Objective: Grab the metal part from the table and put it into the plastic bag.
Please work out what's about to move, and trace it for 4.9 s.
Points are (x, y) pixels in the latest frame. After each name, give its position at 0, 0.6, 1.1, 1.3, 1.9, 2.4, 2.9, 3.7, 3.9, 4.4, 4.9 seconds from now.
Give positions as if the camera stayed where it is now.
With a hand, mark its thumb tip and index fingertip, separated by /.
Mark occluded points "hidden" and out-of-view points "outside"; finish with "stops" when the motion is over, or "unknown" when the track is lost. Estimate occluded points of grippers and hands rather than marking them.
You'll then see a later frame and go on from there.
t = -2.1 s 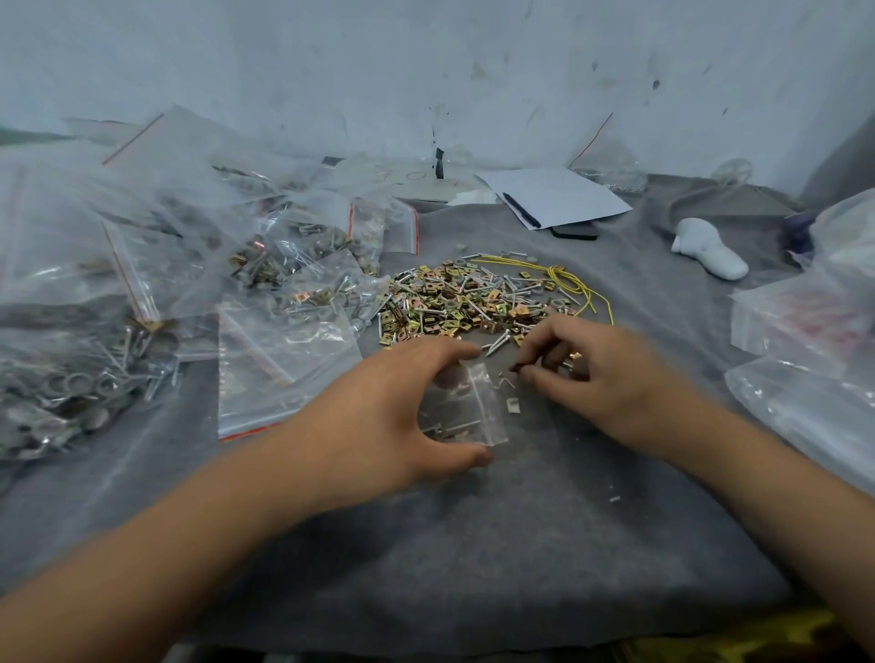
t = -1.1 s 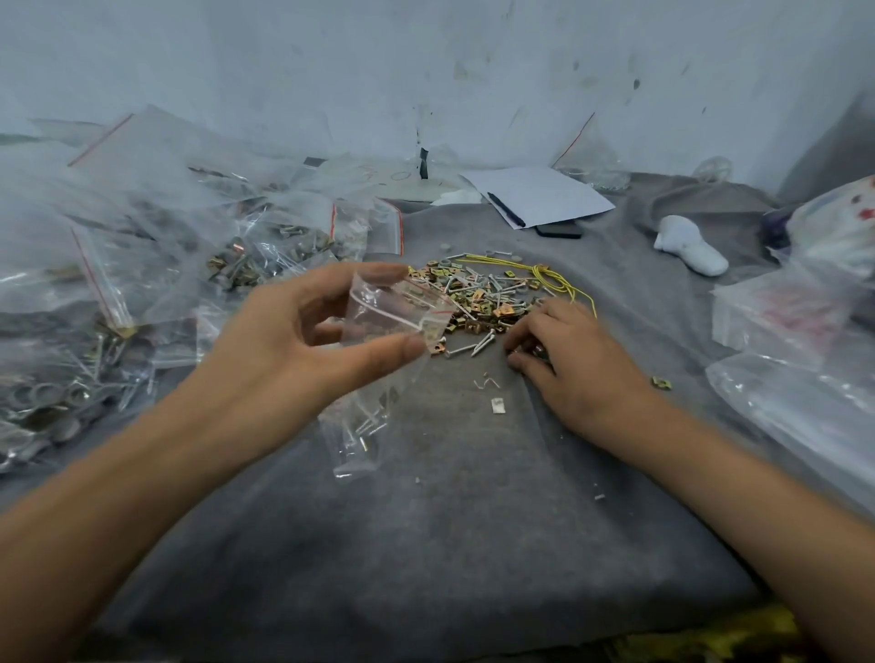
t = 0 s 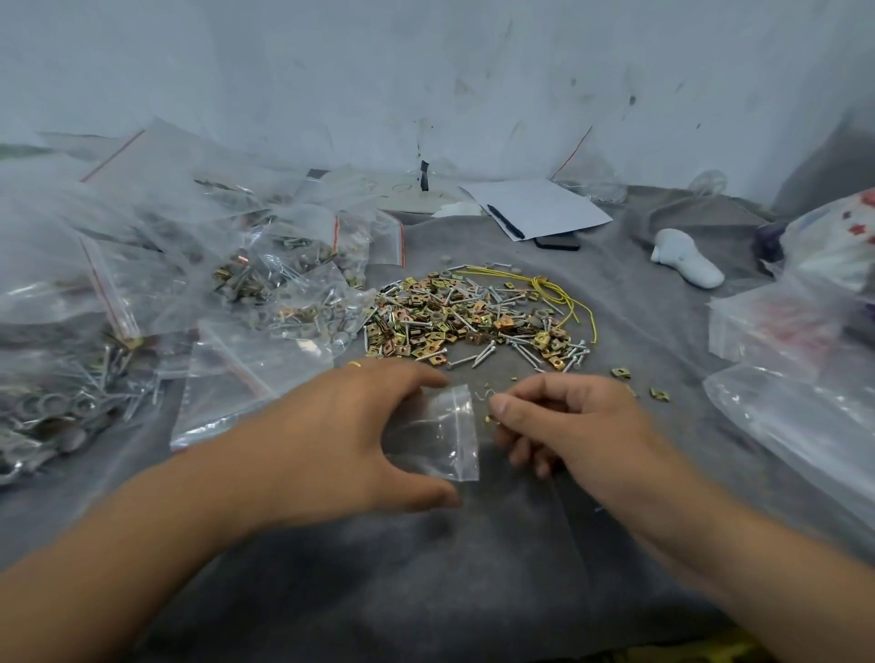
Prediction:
clear zip bag with screws and clips: (421, 435) (388, 383) (419, 421) (441, 425) (402, 400) (393, 402) (409, 425) (391, 397) (398, 396) (410, 400) (414, 425)
left hand: (458, 508)/(462, 380) (445, 410)/(414, 366) (464, 470)/(448, 395) (479, 482)/(460, 401) (438, 437)/(443, 370) (411, 435)/(437, 369) (432, 462)/(453, 383) (425, 423)/(434, 335) (424, 424)/(437, 340) (423, 399)/(427, 347) (379, 323)/(387, 317)
right hand: (492, 402)/(497, 419) (446, 381)/(433, 361) (463, 411)/(467, 395) (489, 398)/(506, 381) (456, 365)/(438, 350) (464, 397)/(444, 391) (495, 417)/(486, 389) (458, 374)/(429, 358) (443, 396)/(425, 385) (477, 373)/(488, 352) (497, 407)/(482, 395)

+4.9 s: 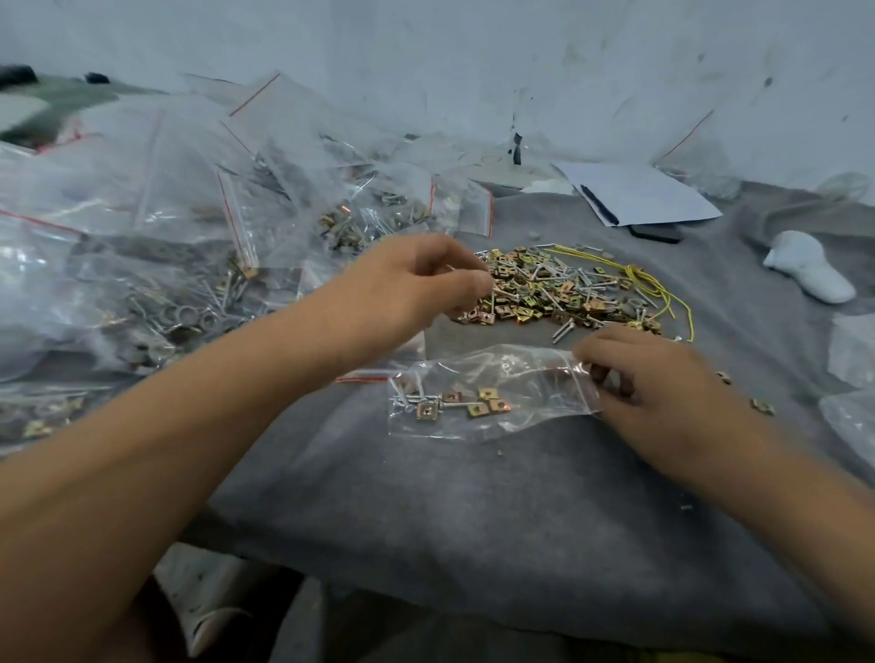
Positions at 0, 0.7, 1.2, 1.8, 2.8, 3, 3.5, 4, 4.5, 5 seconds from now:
clear zip bag with screws and clips: (492, 391) (496, 394) (488, 398) (486, 400) (480, 405) (484, 399) (532, 383) (564, 417) stops
left hand: (485, 282)/(490, 278) (432, 330)/(474, 337) (407, 384)/(437, 328) (419, 383)/(442, 357) (397, 344)/(393, 344) (473, 355)/(474, 310) (563, 447)/(541, 360) (598, 476)/(558, 403) (586, 470)/(553, 421) (581, 455)/(544, 417)
right hand: (582, 388)/(567, 373) (586, 394)/(567, 372) (571, 400)/(557, 381) (567, 395)/(556, 383) (546, 429)/(562, 402) (557, 416)/(570, 364) (664, 315)/(617, 328) (650, 348)/(625, 356) (669, 340)/(664, 339) (634, 308)/(626, 296)

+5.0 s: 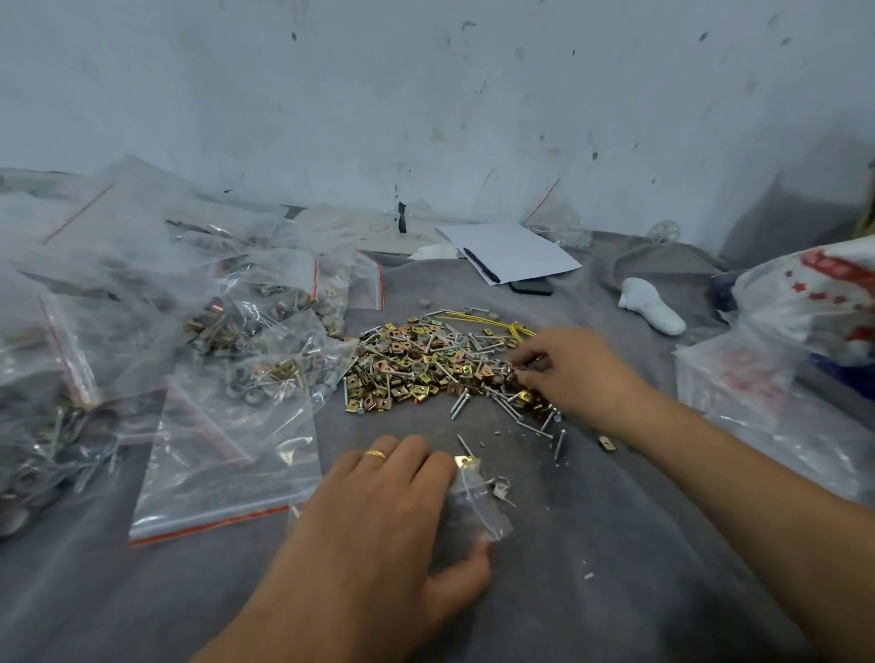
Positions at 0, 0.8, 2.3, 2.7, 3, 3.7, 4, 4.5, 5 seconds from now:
left hand: (486, 550)/(447, 512) (496, 537)/(455, 510) (497, 550)/(474, 483) (500, 547)/(470, 477) (506, 546)/(472, 473) (504, 540)/(474, 471) (501, 531)/(472, 465) stops
right hand: (519, 370)/(511, 358) (574, 361)/(562, 355) (476, 489)/(468, 462) (489, 465)/(496, 449) (513, 388)/(494, 379) (514, 380)/(515, 369) (510, 349)/(495, 355) (504, 370)/(501, 363) (556, 470)/(561, 460)

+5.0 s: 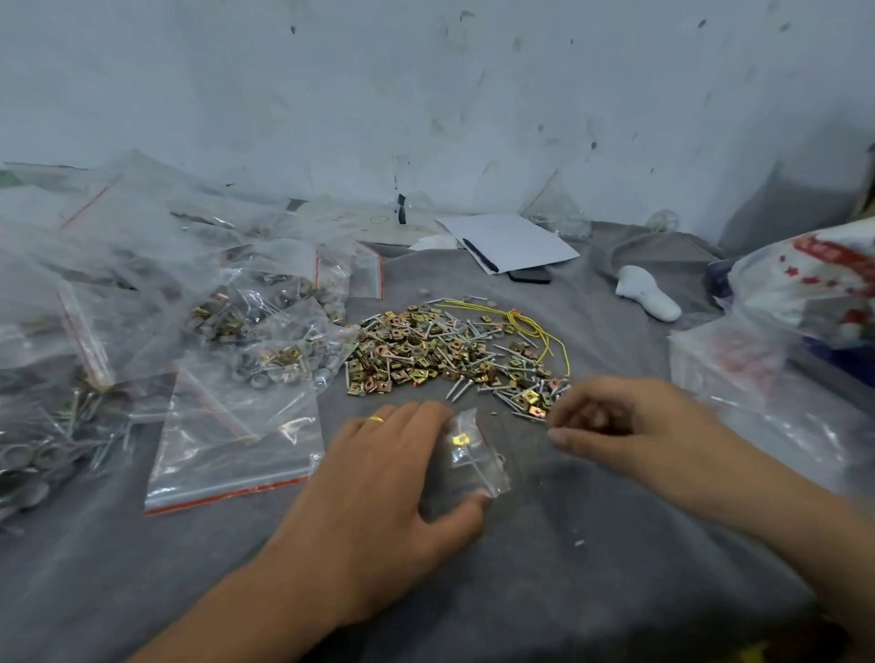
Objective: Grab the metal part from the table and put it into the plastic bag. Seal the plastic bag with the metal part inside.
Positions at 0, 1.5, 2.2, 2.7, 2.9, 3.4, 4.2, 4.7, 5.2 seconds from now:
small silver screw: hidden hidden hidden hidden hidden hidden (497, 333) (475, 415) (522, 401)
right hand: (548, 445)/(553, 435) (506, 327)/(505, 341) (487, 337)/(489, 335) (494, 320)/(493, 307) (486, 323)/(499, 326) (478, 302)/(480, 299) (504, 342)/(503, 341) (485, 435)/(472, 407) (533, 428)/(536, 395)

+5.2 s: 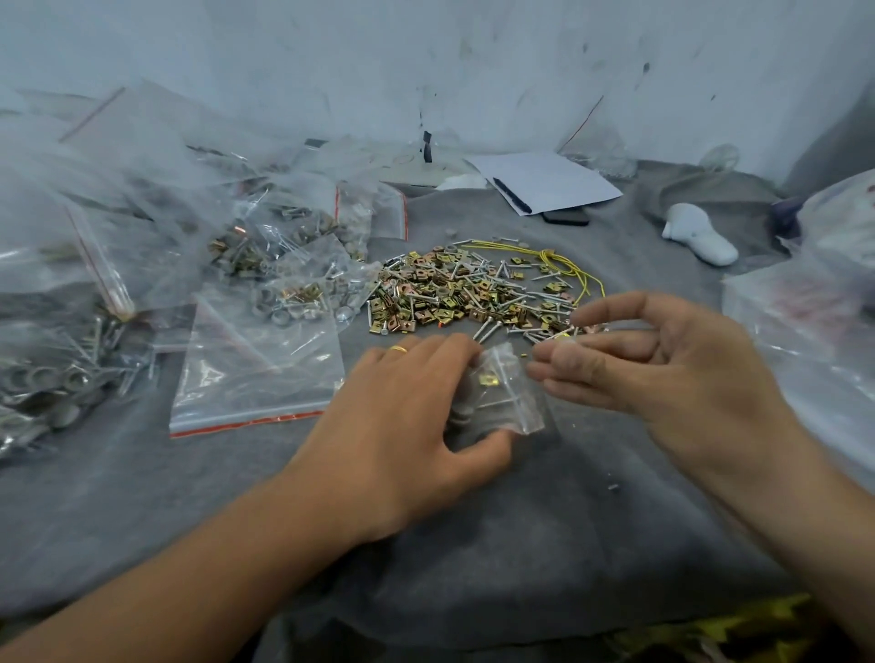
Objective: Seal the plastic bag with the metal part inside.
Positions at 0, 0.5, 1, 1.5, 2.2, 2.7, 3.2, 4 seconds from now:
clear zip bag with screws and clips: (488, 396) (493, 397) (455, 339) (482, 369) (491, 370) (498, 367) (512, 378) (516, 390)
left hand: (520, 426)/(486, 384) (516, 441)/(496, 392) (475, 344)/(489, 319) (442, 265)/(511, 278) (475, 315)/(473, 301) (473, 294)/(465, 299) (501, 318)/(489, 313) (522, 335)/(523, 308)
right hand: (570, 363)/(574, 331) (521, 365)/(497, 357) (561, 338)/(576, 262) (533, 350)/(529, 325) (588, 307)/(580, 287) (604, 299)/(603, 278) (561, 334)/(561, 306) (545, 337)/(552, 316)

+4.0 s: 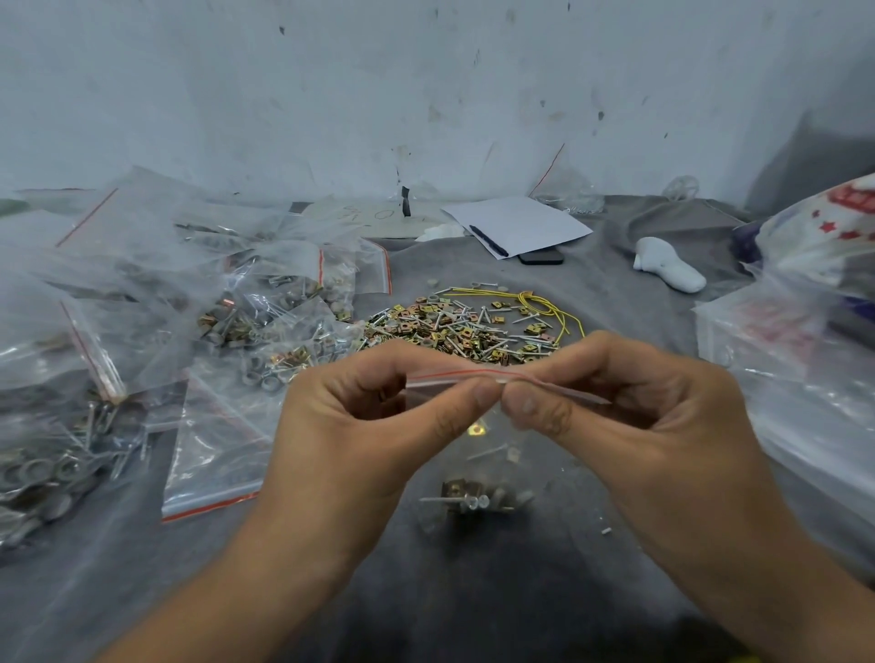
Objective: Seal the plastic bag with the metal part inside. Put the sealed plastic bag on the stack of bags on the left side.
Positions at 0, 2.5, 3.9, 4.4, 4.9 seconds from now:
clear zip bag with screws and clips: (489, 454) (528, 380) hidden hidden hidden
empty clear zip bag: (813, 431) (813, 431) (813, 431) (827, 460) (772, 377)
left hand: (491, 401)/(490, 375) (504, 433)/(541, 413) unknown
right hand: (512, 401)/(518, 379) (635, 336)/(593, 330) (758, 382)/(776, 391) (763, 423)/(782, 417) (742, 338)/(761, 353)

